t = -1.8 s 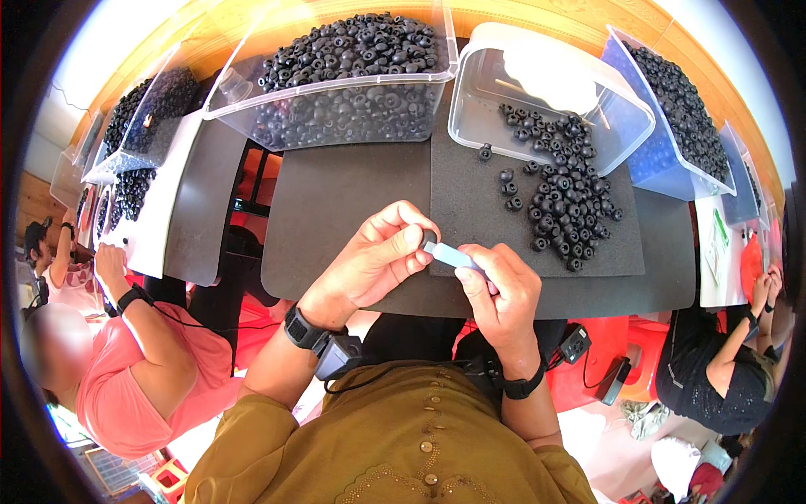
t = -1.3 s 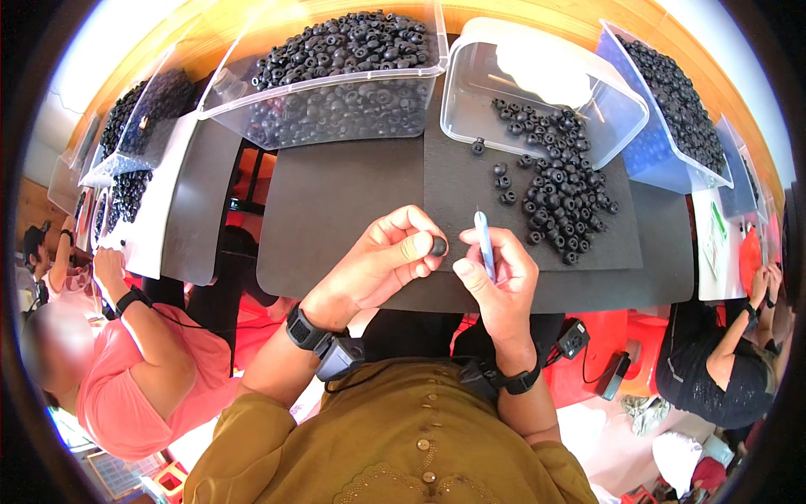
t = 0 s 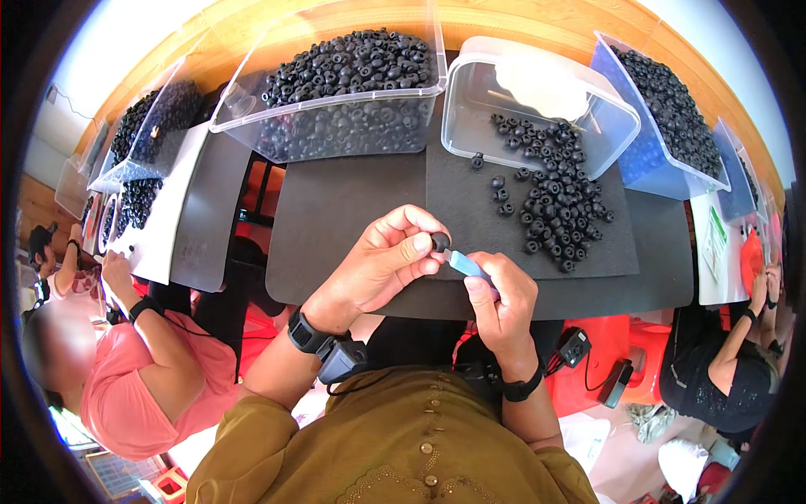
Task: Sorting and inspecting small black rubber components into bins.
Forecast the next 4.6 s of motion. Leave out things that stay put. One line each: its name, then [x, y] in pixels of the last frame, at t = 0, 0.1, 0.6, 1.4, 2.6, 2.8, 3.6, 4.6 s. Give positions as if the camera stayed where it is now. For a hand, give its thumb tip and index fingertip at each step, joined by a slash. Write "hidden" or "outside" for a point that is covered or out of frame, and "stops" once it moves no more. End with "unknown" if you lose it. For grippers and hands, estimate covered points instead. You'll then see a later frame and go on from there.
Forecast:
light blue utility knife: [469, 267] [466, 266] [470, 262] [477, 255] [522, 245] [514, 241] [468, 264] [487, 250]
small black rubber component: [440, 241] [439, 242] [435, 243] [449, 266] hidden hidden hidden hidden
small black rubber component: [477, 161] [477, 161] [477, 161] [477, 161] [471, 196] [450, 215] [443, 238] [460, 258]
left hand: [424, 237]/[433, 228] [423, 237]/[431, 229] [426, 246]/[427, 231] [439, 266]/[441, 256] [467, 206]/[471, 194] [441, 215]/[453, 199] [428, 234]/[436, 225] [446, 253]/[452, 245]

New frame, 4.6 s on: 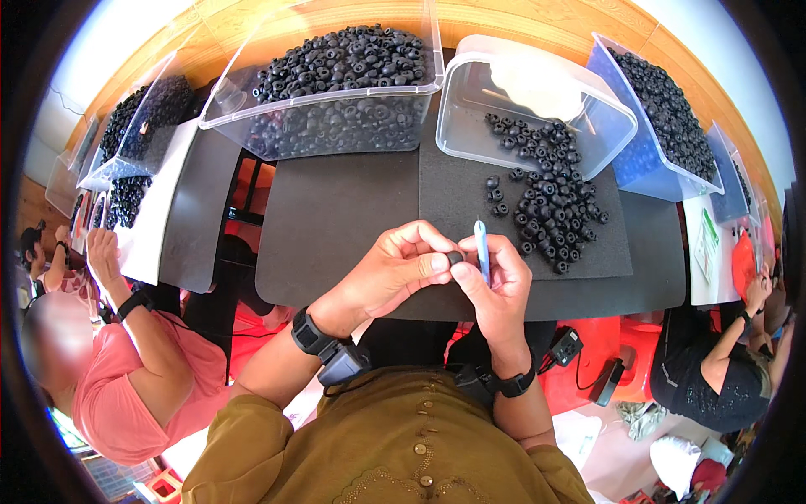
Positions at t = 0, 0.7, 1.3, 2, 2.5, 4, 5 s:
light blue utility knife: [482, 251] [562, 249] [560, 252] [487, 251] [457, 269] [448, 269] [472, 252]
small black rubber component: [500, 209] [500, 209] [496, 224] [433, 238] [428, 242] [418, 248] [443, 266]
left hand: [440, 254]/[447, 246] [307, 66]/[300, 40] [490, 234]/[493, 221] [419, 237]/[435, 219] [411, 239]/[425, 227] [403, 239]/[415, 241] [429, 258]/[434, 256]
right hand: [455, 262]/[462, 246] [531, 255]/[526, 246] [532, 256]/[526, 248] [478, 264]/[481, 248] [453, 277]/[458, 261] [448, 277]/[455, 263] [440, 272]/[447, 257]

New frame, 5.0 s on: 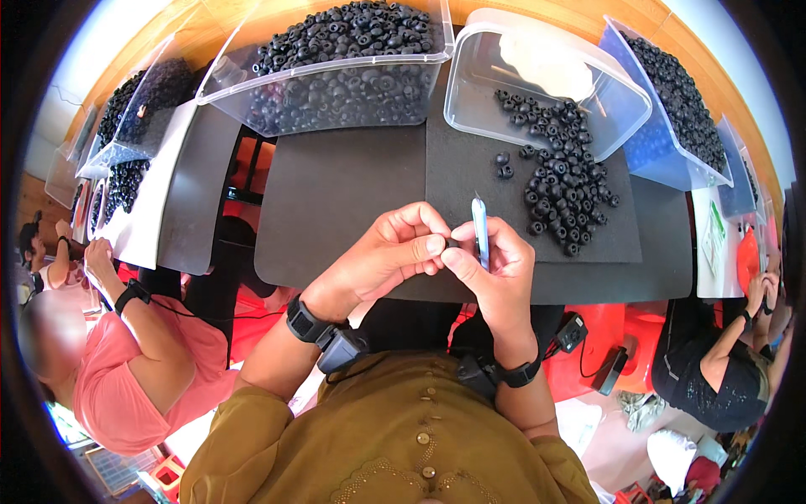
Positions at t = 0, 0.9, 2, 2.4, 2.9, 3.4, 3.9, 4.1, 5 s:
light blue utility knife: [481, 231] [481, 241] [466, 243] [474, 242] [547, 224] [558, 228] [535, 221] [510, 226] [478, 242]
small black rubber component: [451, 244] [438, 222] [430, 243] [446, 253] [315, 21] hidden hidden hidden hidden
small black rubber component: [505, 171] [505, 171] [505, 171] [505, 171] [505, 171] [502, 174] [475, 203] [457, 204] [444, 218]
left hand: [436, 235]/[441, 234] [416, 218]/[432, 206] [416, 239]/[430, 237] [430, 243]/[439, 239] [304, 38]/[302, 22] [498, 185]/[506, 167] [464, 203]/[483, 193] [438, 194]/[464, 186] [431, 218]/[441, 203]
right hand: [447, 251]/[455, 235] [480, 248]/[484, 240] [470, 252]/[477, 242] [441, 262]/[454, 240] [525, 223]/[525, 218] [532, 224]/[535, 214] [531, 233]/[526, 218] [515, 237]/[507, 227] [477, 251]/[485, 241]

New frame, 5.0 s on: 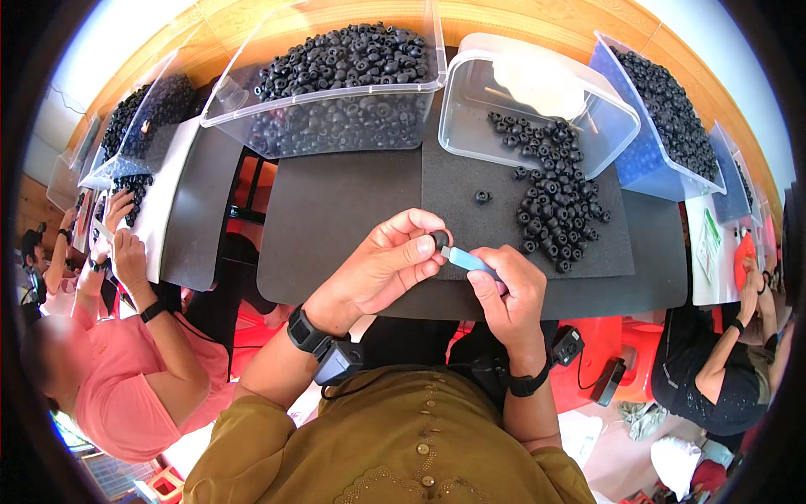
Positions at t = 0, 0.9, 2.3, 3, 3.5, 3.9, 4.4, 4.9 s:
light blue utility knife: [471, 262] [498, 251] [547, 249] [503, 257] [475, 266] [470, 266] [517, 236] [500, 255]
small black rubber component: [438, 239] [443, 257] hidden hidden hidden hidden hidden hidden
small black rubber component: [482, 197] [482, 197] [482, 197] [457, 235] [451, 237] [445, 244] [446, 277] [462, 272]
left hand: [426, 240]/[436, 226] [431, 254]/[439, 248] [486, 217]/[501, 189] [442, 235]/[450, 218] [435, 240]/[439, 225] [429, 243]/[433, 227] [435, 277]/[435, 260] [453, 274]/[455, 261]
right hand: [470, 270]/[478, 260] [478, 262]/[486, 248] [517, 250]/[516, 249] [493, 267]/[492, 250] [470, 273]/[476, 261] [467, 274]/[475, 261] [513, 246]/[512, 240] [461, 273]/[473, 259]

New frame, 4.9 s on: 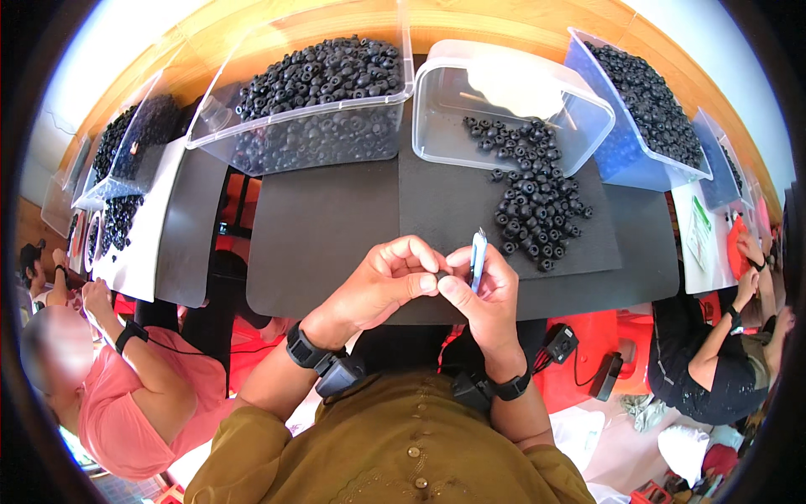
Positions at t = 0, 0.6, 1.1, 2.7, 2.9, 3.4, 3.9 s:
light blue utility knife: [477, 258] [477, 252] [490, 259] [440, 271] [436, 272] [437, 269] [464, 253]
small black rubber component: [442, 277] [417, 231] [443, 258] [414, 250] [413, 251] [412, 252] [432, 271]
left hand: [431, 279]/[432, 267] [406, 229]/[403, 217] [429, 268]/[436, 245] [399, 258]/[398, 243] [399, 257]/[397, 243] [397, 259]/[396, 245] [421, 279]/[422, 260]
right hand: [439, 278]/[451, 263] [474, 264]/[470, 245] [456, 268]/[468, 249] [441, 280]/[448, 270] [440, 280]/[448, 270] [441, 279]/[449, 268] [430, 274]/[441, 256]

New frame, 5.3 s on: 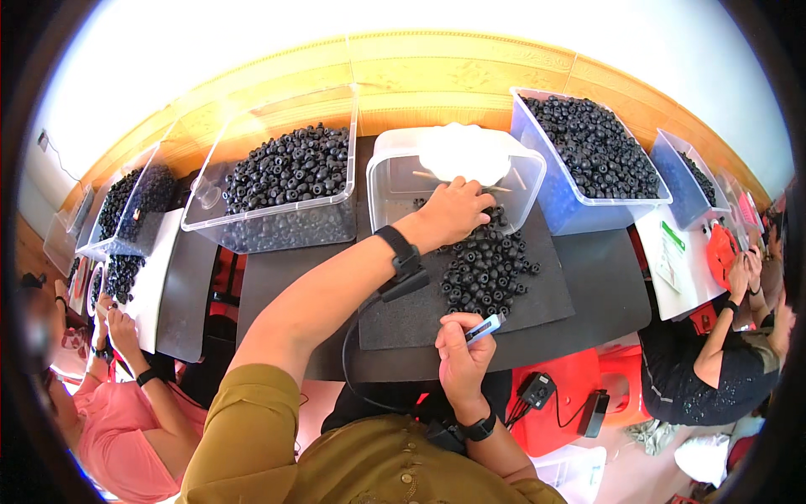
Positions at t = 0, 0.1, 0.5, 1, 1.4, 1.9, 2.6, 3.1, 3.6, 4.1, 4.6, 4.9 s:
light blue utility knife: [481, 329] [482, 327] [481, 324] [482, 316] [477, 312] [468, 315] [397, 331] [383, 344] [381, 344] [382, 341] [383, 339] [414, 334]
handful of black rubber components: [463, 219] [454, 228] [440, 255] [437, 260] [422, 269] stops
small black rubber component: hidden hidden hidden hidden [389, 305] [388, 303] [361, 324] [356, 331] [354, 332] [355, 332] [355, 334] [374, 342]
left hand: [484, 222]/[490, 205] [473, 230]/[479, 214] [436, 238]/[448, 218] [426, 250]/[435, 242] [378, 299]/[382, 284] [389, 311]/[388, 297] [349, 328]/[356, 313] [343, 333]/[352, 320] [341, 331]/[351, 321] [342, 330]/[353, 321] [343, 332]/[350, 325] [364, 342]/[369, 335]
right hand: [449, 325]/[445, 320] [448, 324]/[444, 319] [448, 322]/[442, 318] [450, 315]/[443, 313] [445, 315]/[439, 313] [441, 314]/[435, 311] [394, 339]/[397, 330] [384, 351]/[387, 337] [384, 352]/[384, 338] unknown

